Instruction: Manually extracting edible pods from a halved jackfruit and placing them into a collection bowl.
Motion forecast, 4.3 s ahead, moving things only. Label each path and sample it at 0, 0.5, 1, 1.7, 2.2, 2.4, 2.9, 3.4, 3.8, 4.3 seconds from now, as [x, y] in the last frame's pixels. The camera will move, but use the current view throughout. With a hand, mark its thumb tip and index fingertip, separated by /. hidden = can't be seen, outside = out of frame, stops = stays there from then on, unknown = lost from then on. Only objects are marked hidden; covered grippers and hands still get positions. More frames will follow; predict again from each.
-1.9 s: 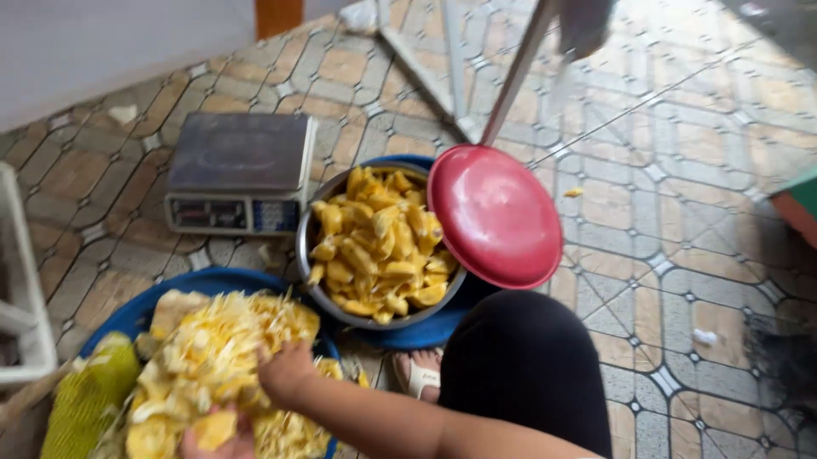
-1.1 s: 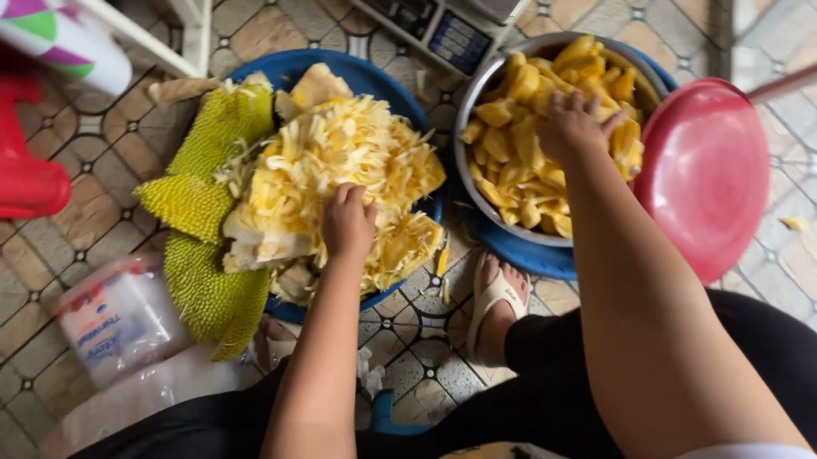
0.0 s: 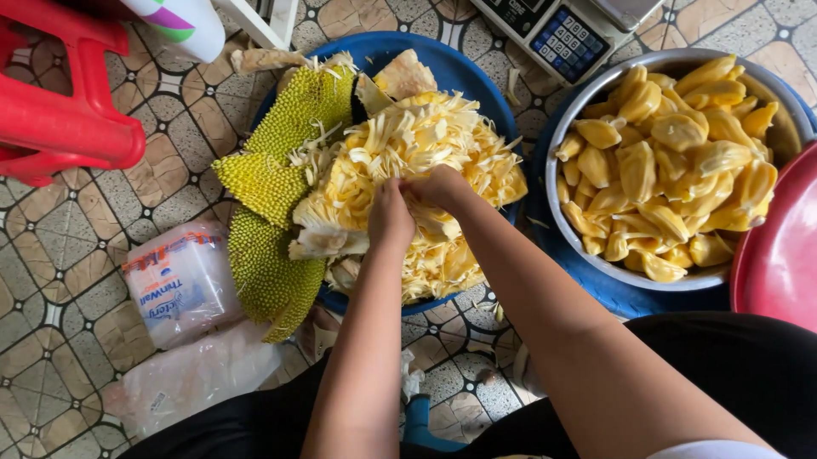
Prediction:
yellow jackfruit pod: hidden [406, 197] [494, 174] hidden hidden hidden hidden hidden hidden hidden
left hand: [407, 212]/[402, 185] [403, 208]/[400, 185] [404, 202]/[391, 186] [413, 216]/[412, 191] [426, 221]/[432, 207] [426, 209]/[431, 205] [432, 212]/[428, 209] [424, 218]/[418, 212] [434, 230]/[440, 213] [422, 219]/[427, 205]
right hand: [416, 185]/[413, 173] [405, 199]/[418, 200] [483, 159]/[469, 165] [753, 96]/[765, 104] [702, 102]/[698, 69] [505, 150]/[505, 148] [436, 220]/[444, 204] [443, 221]/[438, 207] [450, 224]/[440, 221] [446, 226]/[441, 225]

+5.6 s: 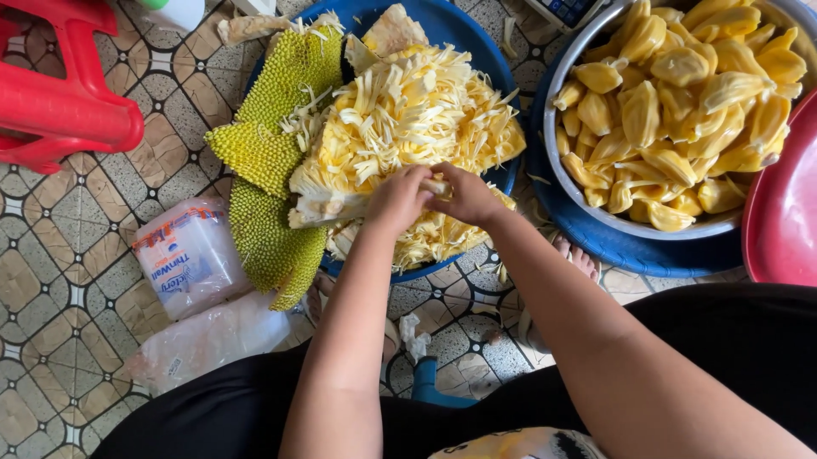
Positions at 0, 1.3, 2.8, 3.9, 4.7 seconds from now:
opened jackfruit section: [386, 134] [384, 135] [395, 133] [380, 142] [371, 170]
yellow jackfruit pod: hidden hidden [429, 177] hidden [633, 114]
left hand: [427, 194]/[433, 179] [410, 179]/[400, 171] [415, 180]/[417, 179] [409, 207]/[418, 213] [384, 198]/[374, 200]
right hand: [434, 203]/[429, 177] [445, 178]/[439, 174] [423, 175]/[432, 159] [407, 246]/[416, 240] [590, 152]/[597, 127]

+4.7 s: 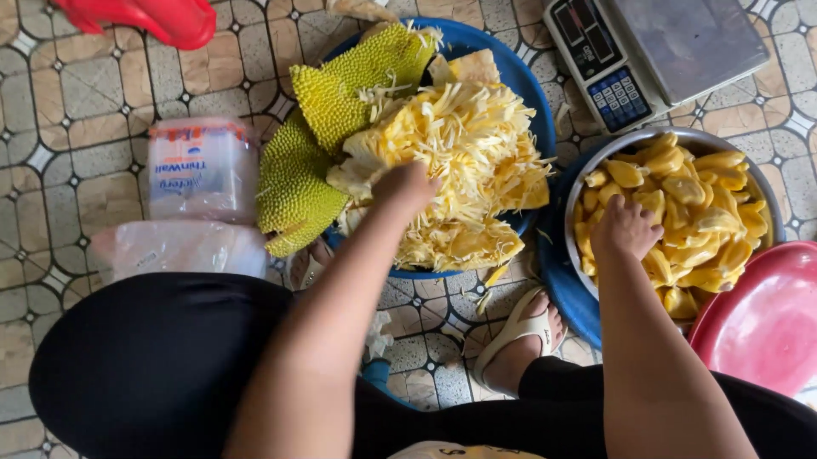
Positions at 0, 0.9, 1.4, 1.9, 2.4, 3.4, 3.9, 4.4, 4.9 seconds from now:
opened jackfruit section: [437, 153] [434, 130] [424, 123] [423, 119] [411, 119] [410, 125] [395, 121] [392, 112] [385, 109]
left hand: [439, 180]/[422, 181] [374, 183]/[388, 159] [363, 157]/[371, 134] [363, 138]/[370, 116] [349, 117]/[359, 98] [339, 122]/[337, 111] [321, 96]/[309, 92] [320, 90]/[296, 103] [317, 90]/[299, 98]
right hand: [603, 222]/[614, 205] [404, 206]/[411, 171] [425, 180]/[429, 150] [378, 166]/[393, 132] [367, 159]/[386, 135] [349, 167]/[364, 134] [342, 187]/[354, 163] [370, 174]/[361, 148] [359, 174]/[353, 139]

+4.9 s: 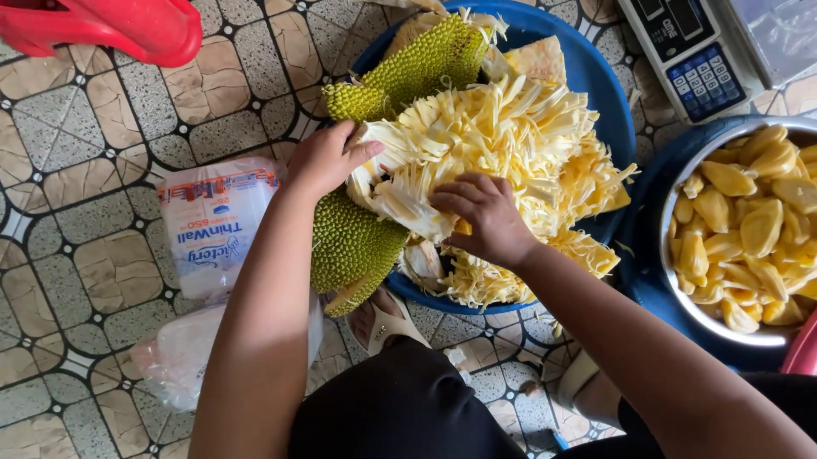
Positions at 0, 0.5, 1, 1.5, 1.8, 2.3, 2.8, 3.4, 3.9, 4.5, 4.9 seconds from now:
opened jackfruit section: [467, 159] [477, 151] [484, 151] [475, 155] [477, 151] [475, 149] [474, 154] [472, 150] [470, 149] [471, 157] [467, 157]
left hand: [381, 145]/[352, 151] [454, 225]/[457, 171] [467, 214]/[449, 188] [401, 190]/[396, 172] [413, 199]/[406, 174] [420, 201]/[409, 174] [419, 206]/[410, 178] [418, 204]/[409, 172] [425, 210]/[419, 178] [427, 223]/[416, 182] [434, 210]/[417, 184]
right hand: [441, 239]/[433, 201] [451, 207]/[456, 170] [463, 215]/[457, 185] [433, 208]/[438, 184] [422, 207]/[426, 177] [426, 229]/[426, 177] [438, 224]/[434, 185] [436, 194]/[426, 172] [418, 170]/[432, 171] [414, 218]/[411, 195] [424, 190]/[420, 194]

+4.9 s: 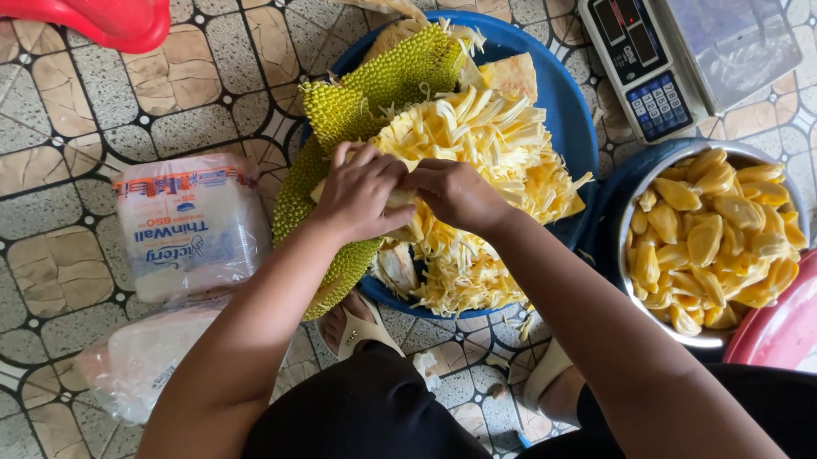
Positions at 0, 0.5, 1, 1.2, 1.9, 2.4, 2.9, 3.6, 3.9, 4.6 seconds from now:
left hand: [415, 209]/[399, 183] [404, 210]/[397, 181] [401, 208]/[396, 177] [401, 203]/[391, 171] [410, 201]/[393, 172] [393, 187]/[376, 157] [395, 199]/[382, 170] [398, 210]/[365, 179] [397, 212]/[338, 165] [395, 208]/[354, 160]
right hand: [406, 188]/[402, 193] [399, 232]/[406, 176] [405, 203]/[408, 183] [396, 190]/[399, 166] [405, 186]/[403, 177] [387, 179]/[396, 161] [402, 203]/[404, 189] [386, 209]/[373, 186] [371, 234]/[376, 200] [386, 184]/[381, 186]

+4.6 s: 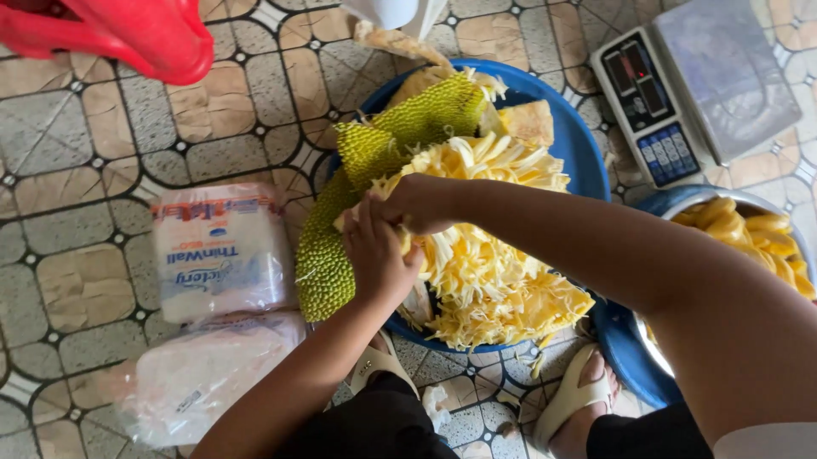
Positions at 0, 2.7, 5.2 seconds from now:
opened jackfruit section: [462, 198] [488, 189] [484, 200]
left hand: [413, 248]/[377, 201] [439, 226]/[443, 220] unknown
right hand: [406, 225]/[401, 227] [461, 221]/[472, 239] [448, 245]/[449, 234]

